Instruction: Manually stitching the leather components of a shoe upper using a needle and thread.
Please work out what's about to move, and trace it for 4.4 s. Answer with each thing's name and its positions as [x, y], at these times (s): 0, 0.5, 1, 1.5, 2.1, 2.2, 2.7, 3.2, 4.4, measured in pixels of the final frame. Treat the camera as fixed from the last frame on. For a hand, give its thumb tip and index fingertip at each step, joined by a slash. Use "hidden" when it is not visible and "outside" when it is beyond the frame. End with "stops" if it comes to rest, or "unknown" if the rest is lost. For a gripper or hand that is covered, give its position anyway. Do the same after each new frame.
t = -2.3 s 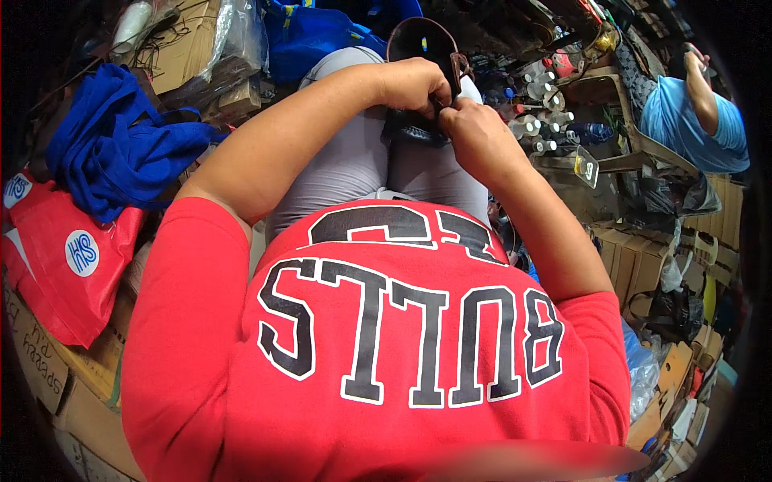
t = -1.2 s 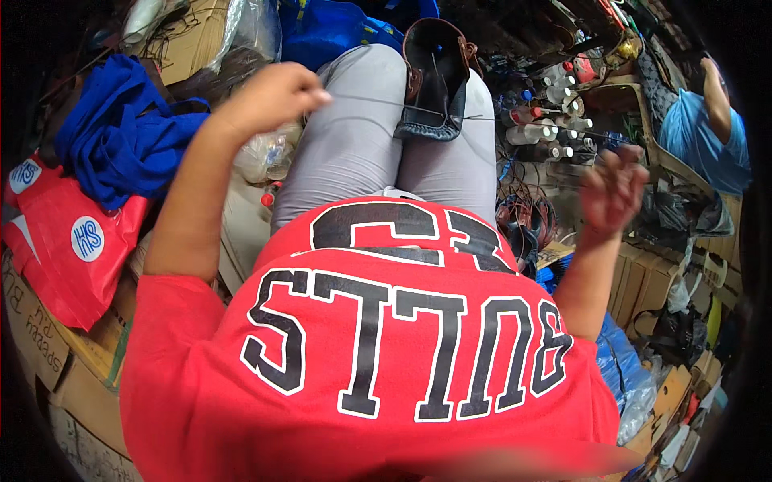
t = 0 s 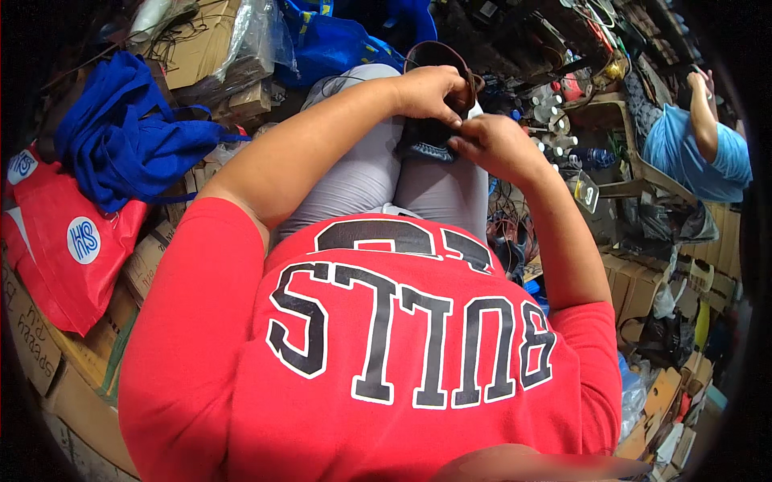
sewing needle: [495, 183] [478, 167] [502, 146] [471, 147] [466, 145] [465, 145] [456, 145] stops
black thread: [340, 82] [470, 160] [473, 165] [472, 165] [471, 162] [471, 160] [455, 149] [439, 135] [352, 89]
left hand: [454, 124]/[462, 98] [468, 138]/[466, 117] [458, 128]/[462, 112] [458, 132]/[466, 128] [457, 133]/[465, 130] [453, 137]/[465, 133] [443, 143]/[460, 133] [412, 137]/[425, 135] [430, 138]/[442, 135]
right hand: [455, 142]/[465, 137] [481, 178]/[497, 185] [517, 176]/[509, 157] [494, 169]/[480, 152] [489, 155]/[475, 145] [487, 157]/[473, 147] [464, 154]/[459, 144] [468, 174]/[456, 151] [476, 162]/[457, 144]

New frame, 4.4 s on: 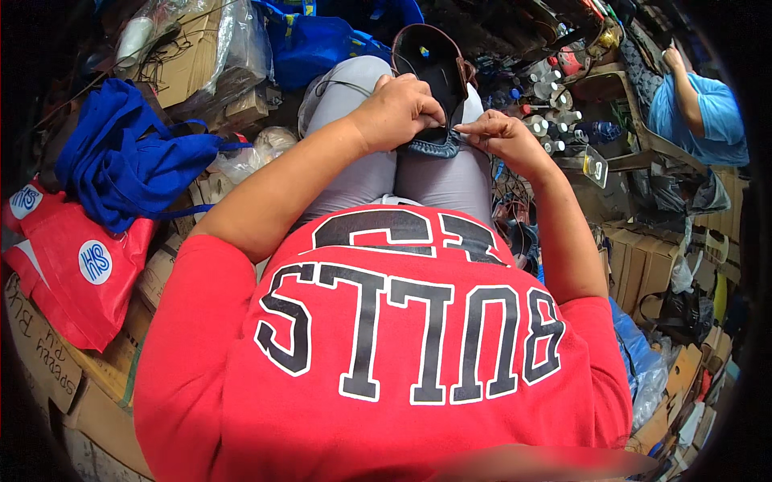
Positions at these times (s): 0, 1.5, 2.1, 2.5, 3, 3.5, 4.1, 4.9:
brown and navy leather shoe upper: [433, 89] [427, 87] [425, 90] [418, 104] [418, 104] [430, 96] [430, 92] [425, 92]
sewing needle: [452, 130] hidden hidden hidden [585, 192] [472, 120] [457, 131] [450, 129]
black thread: [344, 84] [475, 131] [346, 91] [463, 108] [413, 113] [472, 136] [344, 78] hidden
left hand: [428, 126]/[440, 122] [438, 125]/[437, 124] [415, 132]/[420, 132] [440, 86]/[442, 94] [140, 100]/[136, 95] [445, 118]/[452, 90] [438, 129]/[448, 121] [433, 123]/[447, 114]
right hand: [478, 146]/[457, 129] [508, 139]/[509, 139] [478, 132]/[472, 130] [536, 60]/[521, 55] [591, 198]/[590, 192] [483, 126]/[478, 118] [473, 141]/[463, 132] [472, 137]/[456, 131]

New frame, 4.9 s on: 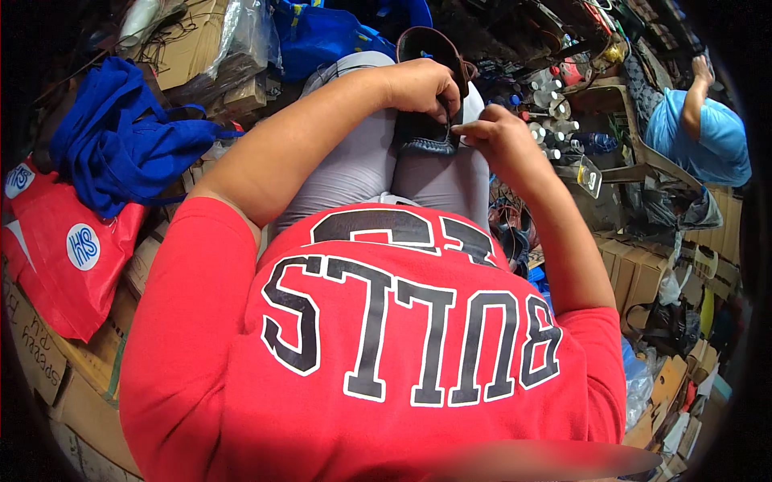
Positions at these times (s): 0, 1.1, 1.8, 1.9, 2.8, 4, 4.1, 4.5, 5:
sewing needle: [451, 130] [512, 178] hidden hidden [469, 138] [461, 127] [456, 128] stops
black thread: hidden [398, 101] [334, 108] [334, 109] [470, 141] [437, 115] [434, 113] [433, 128] [436, 123]
left hand: [434, 122]/[449, 115] [319, 27]/[306, 62] [424, 157]/[438, 136] [421, 157]/[438, 138] [450, 113]/[451, 95] [441, 101]/[459, 93] [405, 70]/[427, 62] [407, 125]/[416, 121] [414, 118]/[428, 116]
right hand: [472, 140]/[457, 132] [513, 180]/[523, 189] [454, 134]/[464, 129] [461, 141]/[471, 138] [490, 146]/[476, 131] [468, 136]/[464, 127] [471, 140]/[465, 127] [467, 160]/[456, 132] [477, 148]/[461, 130]

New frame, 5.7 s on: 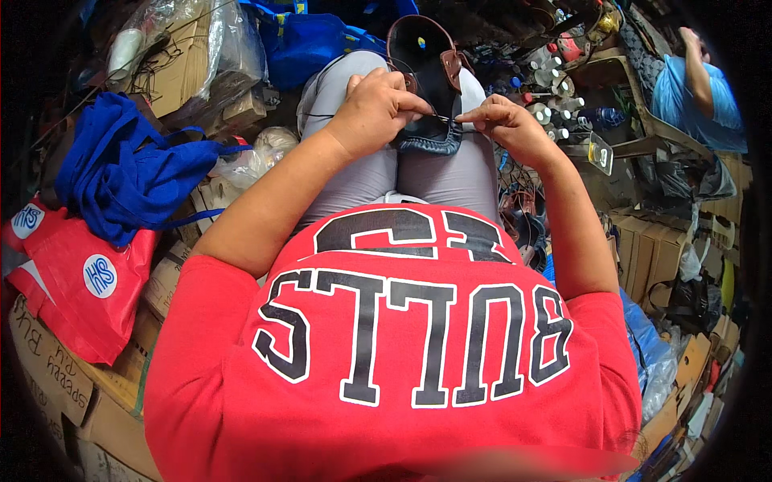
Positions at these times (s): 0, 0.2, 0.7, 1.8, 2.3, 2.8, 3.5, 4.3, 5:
brown and navy leather shoe upper: [426, 84] [426, 84] [426, 84] [426, 84] [426, 84] [426, 84] [422, 84] [406, 56] [406, 56]
sewing needle: [452, 120] [452, 121] [451, 118] [450, 117] [452, 119] [463, 115] [489, 94] [548, 155] [574, 190]
black thread: [439, 118] [439, 118] [442, 119] [436, 117] [332, 114] [463, 128] [473, 129] [459, 62] [422, 116]
left hand: [412, 116]/[427, 111] [412, 118]/[426, 113] [421, 116]/[433, 113] [410, 122]/[425, 118] [437, 129]/[434, 113] [419, 121]/[413, 117] [434, 118]/[433, 115] [471, 143]/[457, 141] [228, 75]/[222, 59]
right hand: [488, 134]/[461, 121] [487, 131]/[460, 119] [486, 132]/[458, 117] [470, 132]/[457, 116] [463, 127]/[455, 117] [472, 118]/[477, 116] [500, 92]/[499, 85] [503, 45]/[489, 55] [581, 197]/[580, 189]

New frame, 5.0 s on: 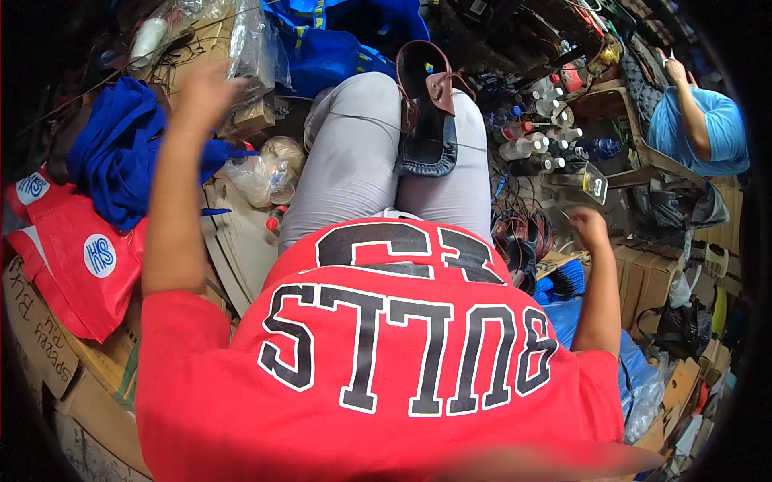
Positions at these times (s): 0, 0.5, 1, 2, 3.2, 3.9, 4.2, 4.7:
sewing needle: [566, 216] [458, 143] [452, 147] [447, 144] hidden [500, 134] [461, 142] [464, 145]
black thread: [422, 137] [469, 151] [428, 138] [338, 119] [485, 141] [469, 146] [464, 149] [466, 157]
left hand: [240, 81]/[236, 64] [440, 138]/[443, 114] [434, 144]/[445, 136] [436, 125]/[440, 92] [420, 176]/[420, 140] [425, 173]/[439, 149] [443, 118]/[447, 78] [450, 129]/[459, 121]
right hand: [572, 222]/[571, 215] [474, 143]/[466, 136] [467, 157]/[459, 149] [461, 149]/[459, 148] [538, 141]/[544, 120] [512, 148]/[518, 155] [477, 151]/[469, 142] [478, 152]/[470, 144]

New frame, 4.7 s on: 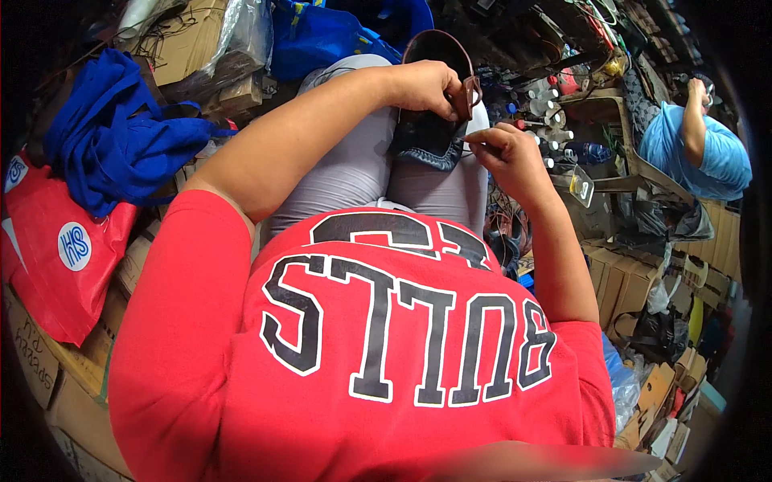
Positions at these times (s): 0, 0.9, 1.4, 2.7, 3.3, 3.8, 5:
black thread: [464, 153] hidden hidden hidden [348, 74] [351, 80] [392, 106]
left hand: [450, 123]/[460, 115] [445, 128]/[462, 121] [444, 130]/[461, 119] [450, 128]/[472, 119] [443, 118]/[460, 105] [393, 118]/[425, 108] [337, 87]/[343, 79]
right hand: [477, 149]/[470, 140] [470, 145]/[467, 137] [475, 142]/[468, 135] [474, 142]/[471, 138] [470, 144]/[465, 133] [470, 165]/[457, 140] [469, 167]/[458, 143]

